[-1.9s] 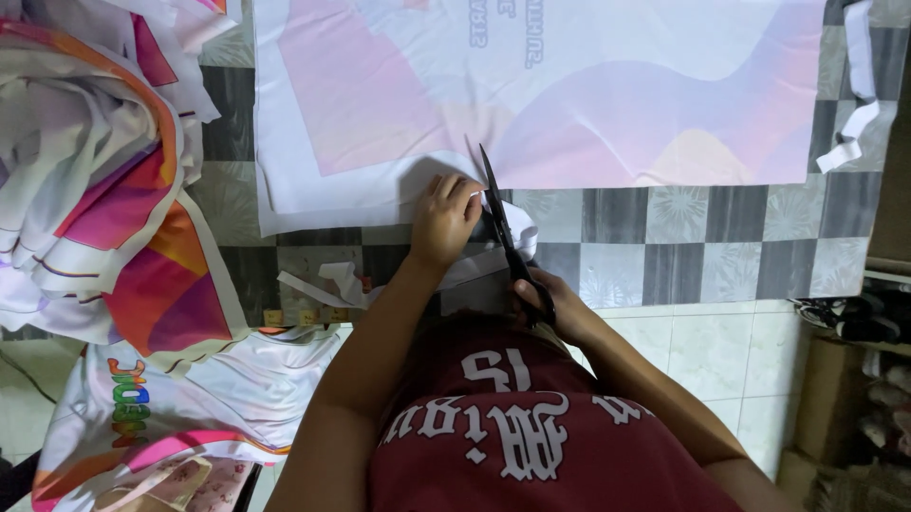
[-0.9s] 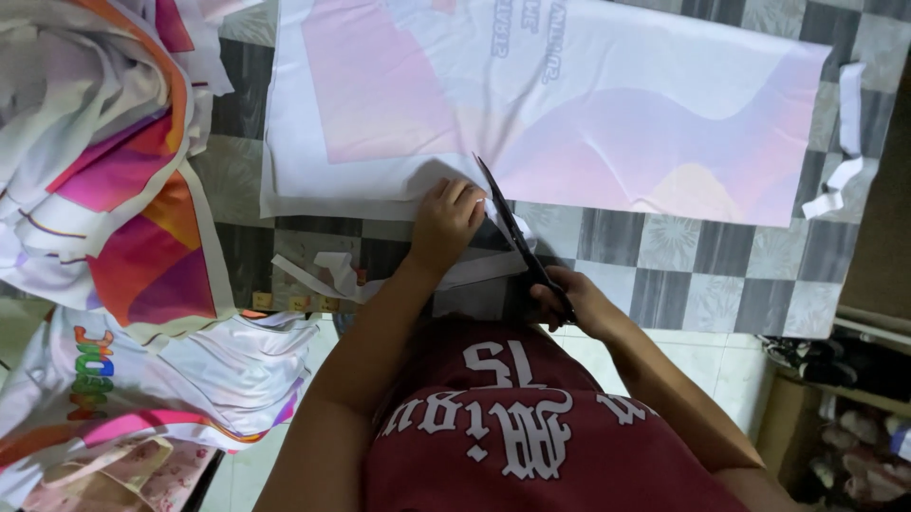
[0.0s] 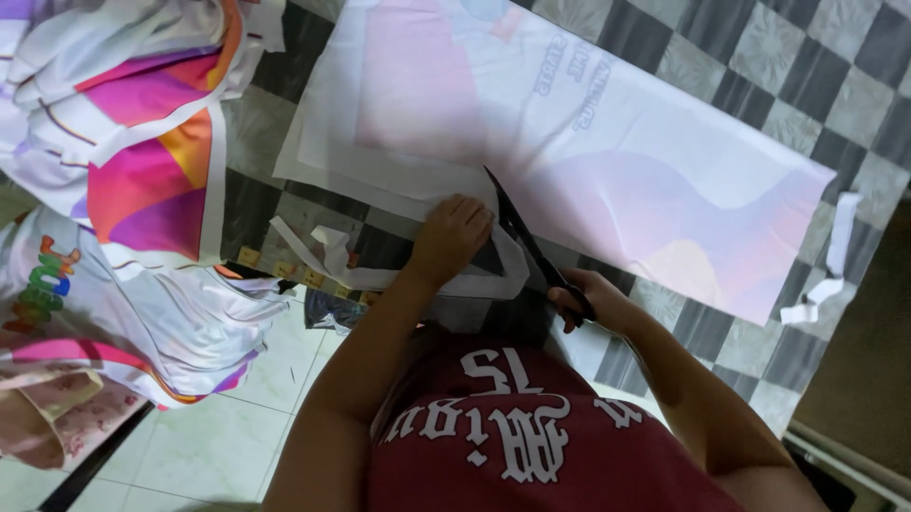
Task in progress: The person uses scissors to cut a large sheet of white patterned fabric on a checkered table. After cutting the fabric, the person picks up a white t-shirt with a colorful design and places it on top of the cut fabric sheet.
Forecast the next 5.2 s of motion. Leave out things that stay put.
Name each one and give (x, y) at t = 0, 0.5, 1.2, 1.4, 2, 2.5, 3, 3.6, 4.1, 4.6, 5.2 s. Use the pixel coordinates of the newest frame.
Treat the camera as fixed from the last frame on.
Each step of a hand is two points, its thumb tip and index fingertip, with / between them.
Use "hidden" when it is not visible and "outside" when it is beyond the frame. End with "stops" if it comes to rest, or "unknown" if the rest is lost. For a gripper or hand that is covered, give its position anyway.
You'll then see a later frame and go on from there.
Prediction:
black scissors: (535, 253) (531, 235) (530, 223) (537, 224) (548, 208) (559, 189) (557, 178) (532, 167) (526, 171) (511, 168) (499, 169)
right hand: (544, 295)/(551, 298) (541, 269)/(538, 273) (547, 254)/(539, 261) (547, 255)/(552, 262) (571, 244)/(578, 241) (591, 225)/(595, 214) (595, 213)/(604, 203) (572, 206)/(571, 185) (563, 209)/(569, 192) (547, 207)/(551, 189) (535, 201)/(536, 189)

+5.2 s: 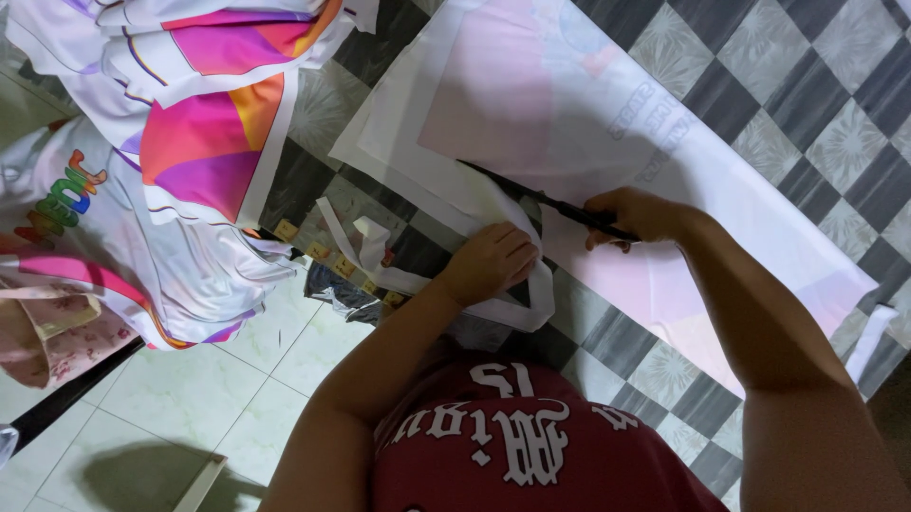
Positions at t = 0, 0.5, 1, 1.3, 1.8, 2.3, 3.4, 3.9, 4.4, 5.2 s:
black scissors: (555, 205) (532, 193) (528, 191) (510, 183) (503, 183) (486, 178) (449, 175) (714, 440) outside outside
long white fabric strip: (515, 314) (513, 313) (510, 314) (510, 313) (509, 313) (505, 314) (415, 257) outside outside hidden
white fabric strip: (868, 344) (868, 344) (868, 344) (868, 344) (868, 344) (868, 344) (868, 344) (868, 344) (868, 344) (715, 476)
left hand: (541, 257)/(535, 251) (541, 259)/(533, 252) (538, 259)/(532, 252) (537, 260)/(531, 251) (534, 259)/(530, 250) (532, 265)/(524, 260) (479, 319)/(476, 314) outside outside outside
right hand: (585, 246)/(587, 234) (565, 235)/(564, 220) (562, 230)/(564, 219) (545, 222)/(548, 210) (531, 223)/(536, 212) (514, 216)/(526, 209) (490, 221)/(484, 218) (668, 474)/(666, 463) outside outside

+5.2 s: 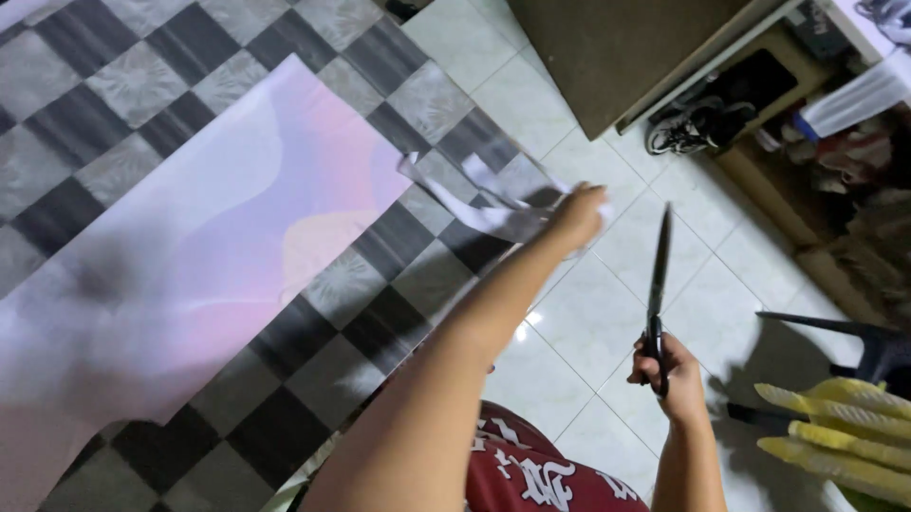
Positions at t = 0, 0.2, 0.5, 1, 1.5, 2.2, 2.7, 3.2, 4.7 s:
black scissors: (656, 306) (654, 293) (523, 299) outside outside outside outside outside outside
white fabric strip: (505, 213) (590, 234) (536, 298) stops
left hand: (598, 218)/(610, 204) (625, 241)/(644, 202) (378, 341)/(399, 316) outside outside outside outside outside outside
right hand: (640, 356)/(640, 348) (635, 352)/(629, 333) (514, 358)/(522, 336) outside outside outside outside outside outside

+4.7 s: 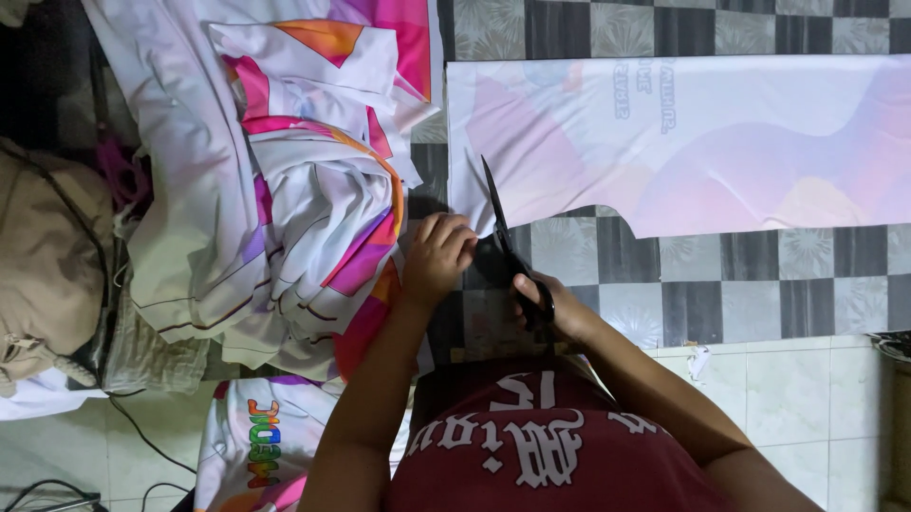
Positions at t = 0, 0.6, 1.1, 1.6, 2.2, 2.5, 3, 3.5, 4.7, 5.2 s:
black scissors: (510, 250) (507, 247) (499, 211) (497, 208) (489, 180) (487, 180) (477, 149) (474, 149) (799, 333) outside
white wedge-shaped fabric offcut: (468, 192) (467, 193) (469, 186) (467, 186) (466, 183) (465, 183) (465, 178) (460, 176) (729, 353) outside
left hand: (476, 239)/(471, 238) (477, 235)/(469, 239) (478, 238)/(471, 239) (478, 236)/(470, 237) (477, 235)/(470, 236) (477, 236)/(469, 236) (475, 240)/(471, 239) (474, 239)/(471, 238) (744, 331)/(759, 315) (726, 249)/(750, 218)
right hand: (510, 275)/(511, 299) (505, 276)/(512, 299) (497, 234)/(502, 262) (492, 237)/(502, 258) (485, 196)/(492, 228) (483, 202)/(492, 226) (475, 164)/(485, 198) (466, 162)/(478, 196) (748, 374)/(764, 369) outside

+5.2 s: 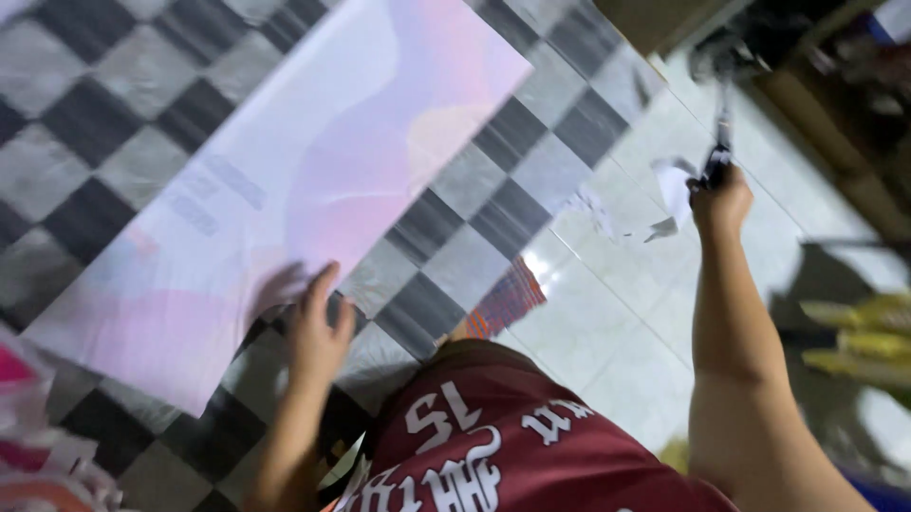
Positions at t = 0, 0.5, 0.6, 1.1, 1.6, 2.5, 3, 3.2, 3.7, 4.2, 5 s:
black scissors: (722, 135) (505, 73) (458, 55) outside (460, 208) (225, 412) (207, 390) (199, 387) (214, 383) (211, 385) (205, 352)
pastel patterned fabric sheet: (292, 192) (285, 192) (290, 194) (364, 161) (397, 147) stops
left hand: (342, 299)/(328, 265) (388, 185)/(392, 145) (371, 190)/(370, 148) (429, 159)/(422, 119) (263, 301)/(258, 280) (168, 312)/(166, 319) (162, 314)/(157, 315) (161, 313)/(156, 316) (161, 313)/(156, 316) (170, 313)/(162, 315) (156, 320)/(146, 322)
right hand: (686, 182)/(709, 169) (513, 129)/(527, 105) (485, 124)/(491, 96) (525, 54)/(531, 24) (489, 245)/(497, 246) (224, 445)/(251, 454) (200, 419)/(228, 426) (191, 414)/(220, 425) (212, 409)/(235, 426) (207, 418)/(233, 430) (201, 384)/(240, 391)

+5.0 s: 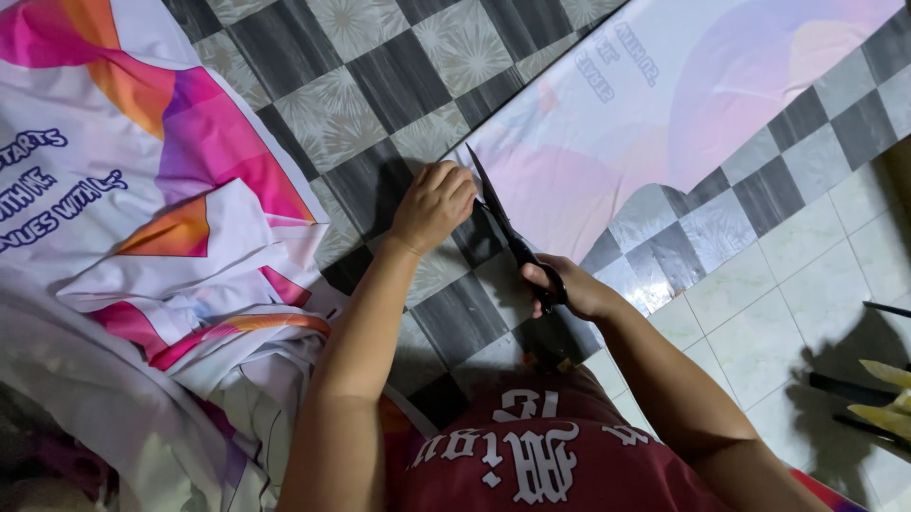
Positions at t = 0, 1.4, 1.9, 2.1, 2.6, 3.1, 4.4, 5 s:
black scissors: (512, 236) (510, 217) (510, 211) (532, 218) (689, 246) outside outside hidden
pastel patterned fabric sheet: (676, 92) (676, 92) (676, 92) (676, 92) (676, 92) (676, 92) (608, 96) (553, 2)
small white fabric corner scrap: (455, 159) (451, 160) (458, 163) (471, 187) (654, 299) hidden hidden hidden
left hand: (475, 191)/(465, 191) (476, 192)/(465, 194) (470, 192)/(465, 192) (464, 186)/(460, 188) (648, 286)/(648, 283) (698, 197)/(708, 159) (428, 105)/(418, 82) outside
right hand: (517, 266)/(524, 284) (510, 249)/(526, 263) (509, 250)/(532, 259) (527, 255)/(548, 262) (644, 305)/(660, 291) outside outside outside

